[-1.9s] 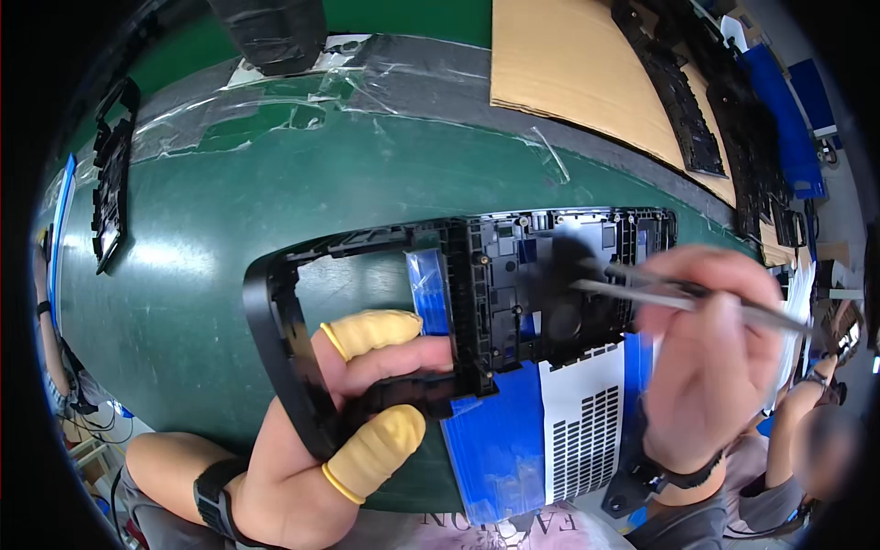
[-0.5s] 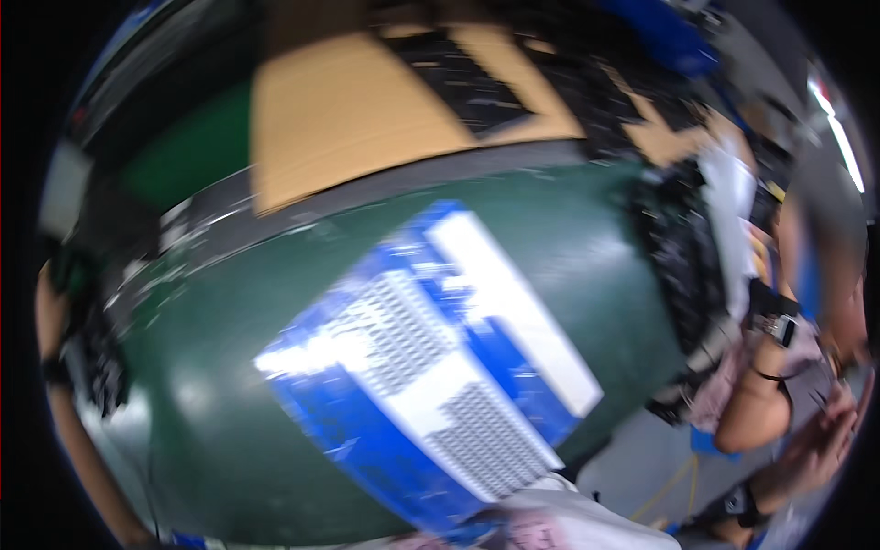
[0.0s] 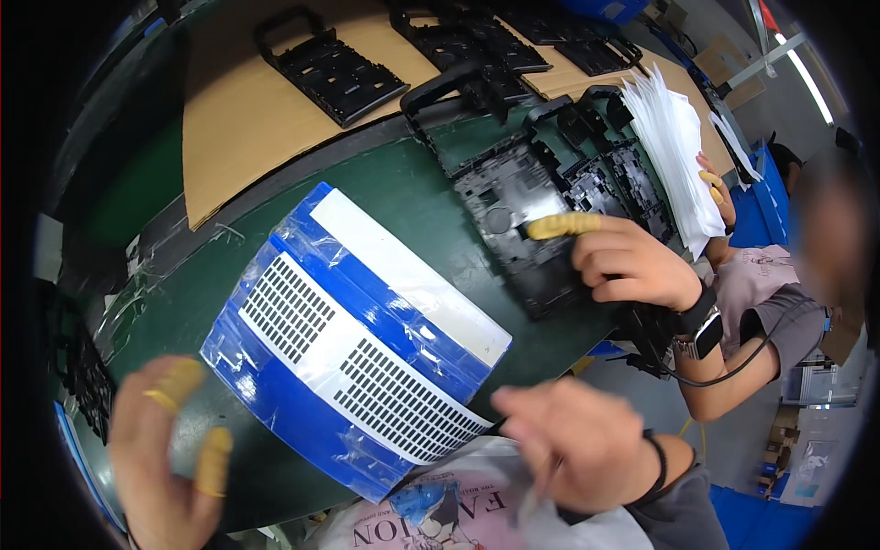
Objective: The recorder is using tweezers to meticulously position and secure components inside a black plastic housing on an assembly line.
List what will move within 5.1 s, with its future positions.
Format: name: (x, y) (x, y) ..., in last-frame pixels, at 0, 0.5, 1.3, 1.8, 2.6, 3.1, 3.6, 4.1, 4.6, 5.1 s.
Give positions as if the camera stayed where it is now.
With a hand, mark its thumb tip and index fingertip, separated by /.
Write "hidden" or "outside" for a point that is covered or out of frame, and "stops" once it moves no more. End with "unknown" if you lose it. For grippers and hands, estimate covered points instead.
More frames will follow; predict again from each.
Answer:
metal tweezers: (539, 481) (706, 352) (418, 323) (432, 283) (396, 343) (409, 326) (375, 363) (288, 430) (279, 423) (265, 463)
black plastic housing: (506, 206) (506, 206) (388, 306) (397, 265) (204, 369) (213, 362) (209, 382) (190, 419) stops
left hand: (216, 446)/(193, 384) outside (324, 447)/(324, 390) (341, 468)/(342, 410) (161, 431)/(190, 364) (159, 437)/(186, 365) (184, 457)/(199, 369) (213, 536)/(190, 402) (220, 538)/(188, 407) (222, 546)/(187, 409)
right hand: (514, 427)/(511, 395) (619, 340)/(586, 331) (436, 325)/(444, 300) (450, 329)/(455, 227) (370, 347)/(363, 356) (385, 345)/(378, 333) (381, 365)/(363, 324) (268, 429)/(269, 385) (258, 430)/(256, 395) unknown

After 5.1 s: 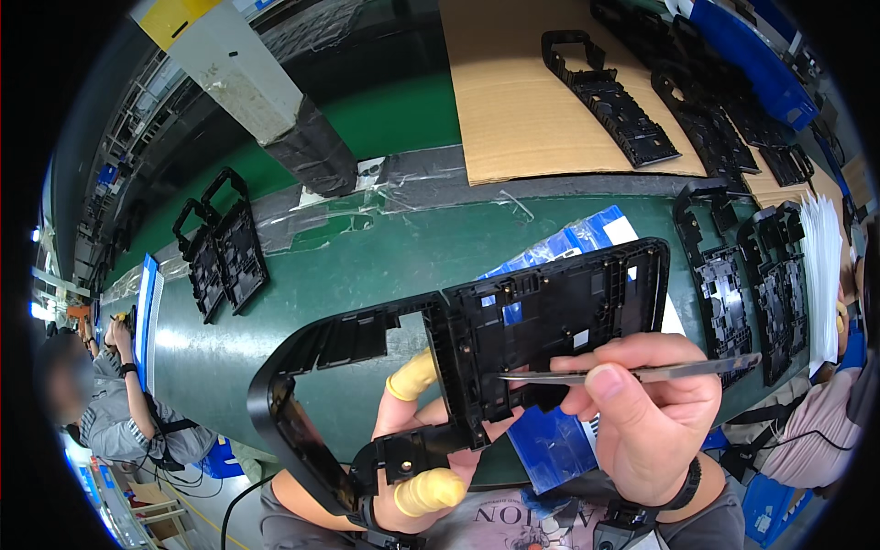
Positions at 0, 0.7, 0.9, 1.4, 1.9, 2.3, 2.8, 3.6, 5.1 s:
metal tweezers: (578, 413) (501, 451) outside (701, 499) (765, 445) (795, 411) (765, 393) (632, 288) (727, 171)
black plastic housing: (488, 351) (498, 342) (456, 403) (316, 270) (234, 292) (229, 296) stops
black plastic housing: (718, 282) (718, 282) (718, 282) (718, 282) (718, 282) (718, 282) (701, 235) (477, 403) (411, 35)
left hand: (449, 495)/(440, 339) (451, 468)/(451, 345) (354, 423)/(380, 370) (296, 262)/(251, 233) (208, 285)/(194, 266) (584, 313)/(583, 240) (685, 158)/(646, 134) (438, 454)/(446, 381) (379, 76)/(399, 30)

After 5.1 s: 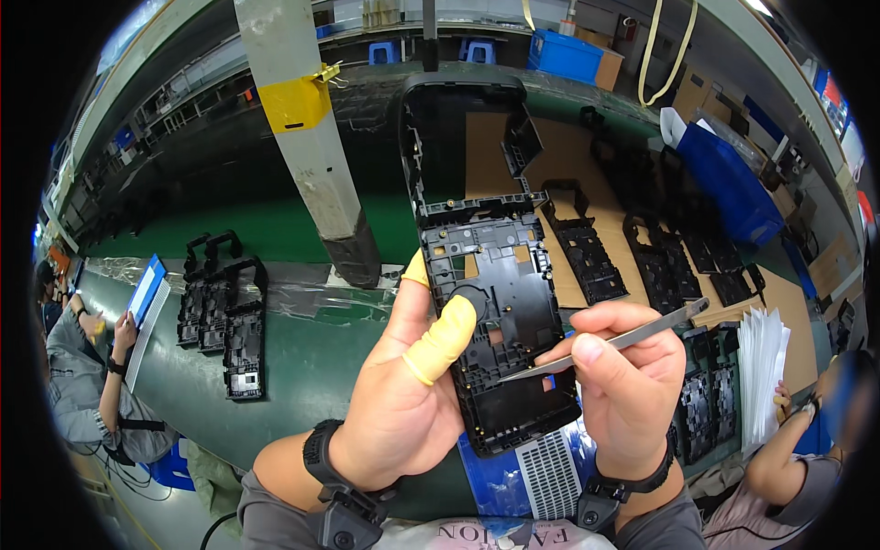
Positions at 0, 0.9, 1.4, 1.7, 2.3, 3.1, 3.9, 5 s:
metal tweezers: (605, 344) (595, 405) (602, 401) (632, 414) (623, 392) (628, 398) (648, 430) (729, 461)
black plastic housing: (484, 275) (442, 297) (478, 313) (535, 349) (537, 353) (546, 358) hidden hidden
black plastic housing: hidden hidden hidden hidden hidden (527, 261) (503, 254) (508, 269)
left hand: (473, 303)/(468, 239) (316, 277)/(367, 232) (392, 277)/(442, 244) (503, 354)/(518, 312) (517, 378)/(521, 321) (541, 415)/(517, 326) (483, 251)/(467, 245) (327, 207)/(325, 187)
right hand: (584, 346)/(578, 316) (577, 408)/(575, 397) (588, 405)/(584, 392) (635, 415)/(632, 377) (616, 394)/(610, 365) (624, 399)/(619, 368) (643, 430)/(637, 415) (736, 454)/(732, 444)

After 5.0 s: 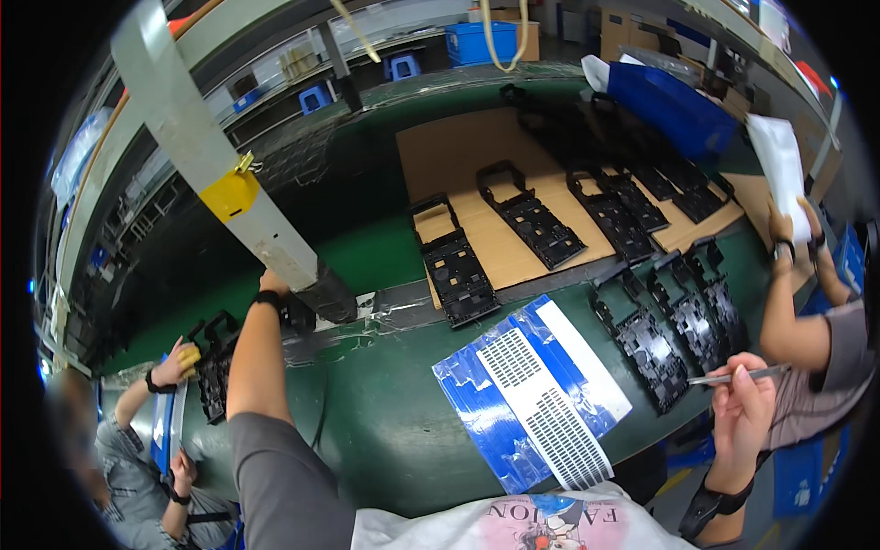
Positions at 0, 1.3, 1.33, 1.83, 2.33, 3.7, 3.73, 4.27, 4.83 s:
metal tweezers: (738, 375) (564, 340) (561, 340) (562, 346) (567, 374) (552, 347) stops
black plastic housing: (454, 268) (429, 263) (421, 268) (402, 366) (444, 372) (370, 376) (371, 375) (380, 368) (390, 369)
left hand: (295, 266)/(287, 249) (408, 266)/(404, 277) (403, 266)/(403, 274) (355, 396)/(346, 358) (434, 390)/(422, 359) (347, 426)/(325, 375) (329, 428)/(325, 375) (351, 397)/(352, 363) (362, 390)/(363, 362)
right hand: (744, 366)/(736, 357) (543, 348)/(538, 346) (540, 350)/(536, 348) (543, 355)/(541, 349) (560, 375)/(556, 367) (539, 348)/(533, 342) stops

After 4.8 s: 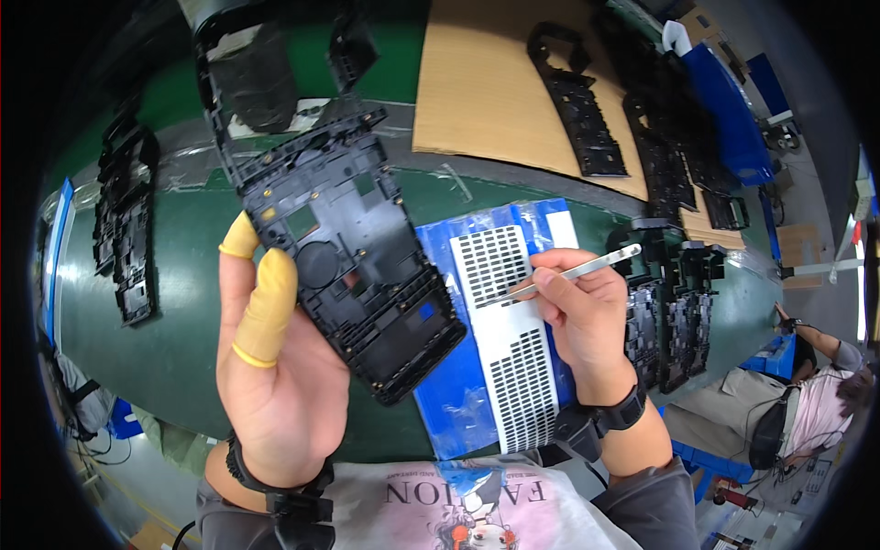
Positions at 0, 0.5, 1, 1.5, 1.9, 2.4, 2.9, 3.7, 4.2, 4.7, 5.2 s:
metal tweezers: (564, 276) (567, 332) (568, 328) (568, 325) (681, 323) (603, 310) (580, 265) (607, 283) (532, 341) (529, 339) (541, 337)
black plastic housing: (337, 227) (432, 276) (435, 280) (448, 276) (299, 59) (337, 39) stops
black plastic housing: (577, 106) (577, 106) (577, 106) (577, 106) (577, 106) (575, 108) (551, 86) (394, 259) (379, 275) (368, 276) (373, 279)
left hand: (260, 257)/(280, 195) (362, 309)/(386, 241) (373, 325)/(381, 247) (435, 374)/(384, 251) (362, 17)/(320, 16) (544, 82)/(521, 78) (543, 62)/(524, 54) (361, 283)/(348, 215) (380, 312)/(368, 234) (380, 315)/(364, 232) (424, 382)/(358, 237)
right hand: (543, 272)/(536, 258) (556, 335)/(545, 295) unknown

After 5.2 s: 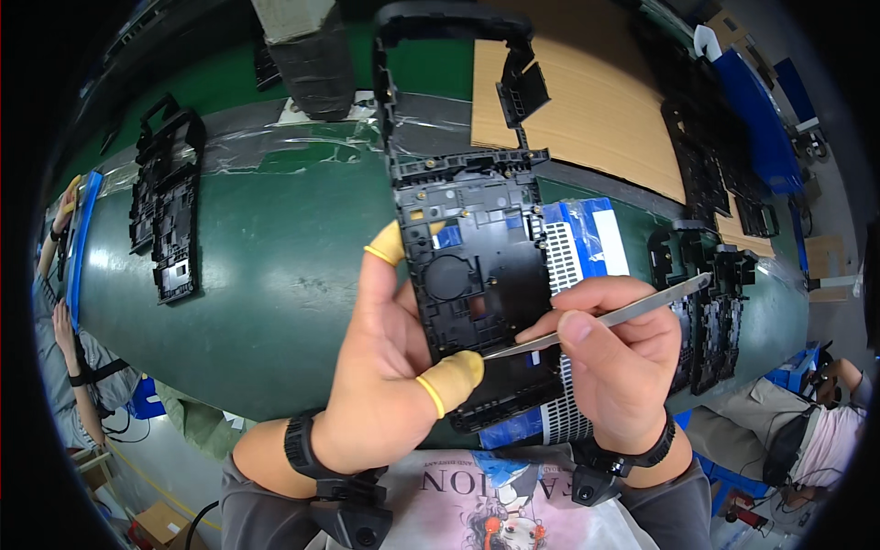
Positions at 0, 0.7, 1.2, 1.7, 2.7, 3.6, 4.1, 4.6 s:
metal tweezers: (602, 320) (615, 270) (618, 271) (600, 327) (715, 309) (781, 396) (633, 272) (625, 263)
black plastic housing: (474, 247) (386, 217) (415, 219) (496, 276) (509, 154) (397, 31) stops
black plastic housing: (670, 275) (670, 275) (670, 275) (670, 275) (670, 275) (707, 292) (470, 243) (466, 214)
left hand: (496, 357)/(431, 218) (265, 236)/(323, 178) (327, 244)/(350, 176) (447, 283)/(446, 225) (497, 161)/(476, 94) (654, 245)/(641, 215) (360, 224)/(381, 170) (420, 236)/(413, 186)
right hand: (577, 322)/(566, 290) (598, 266)/(593, 251) (605, 266)/(599, 252) (588, 331)/(577, 294) (724, 305)/(718, 280) (792, 400)/(798, 372) (611, 269)/(602, 256) (602, 261)/(597, 247)

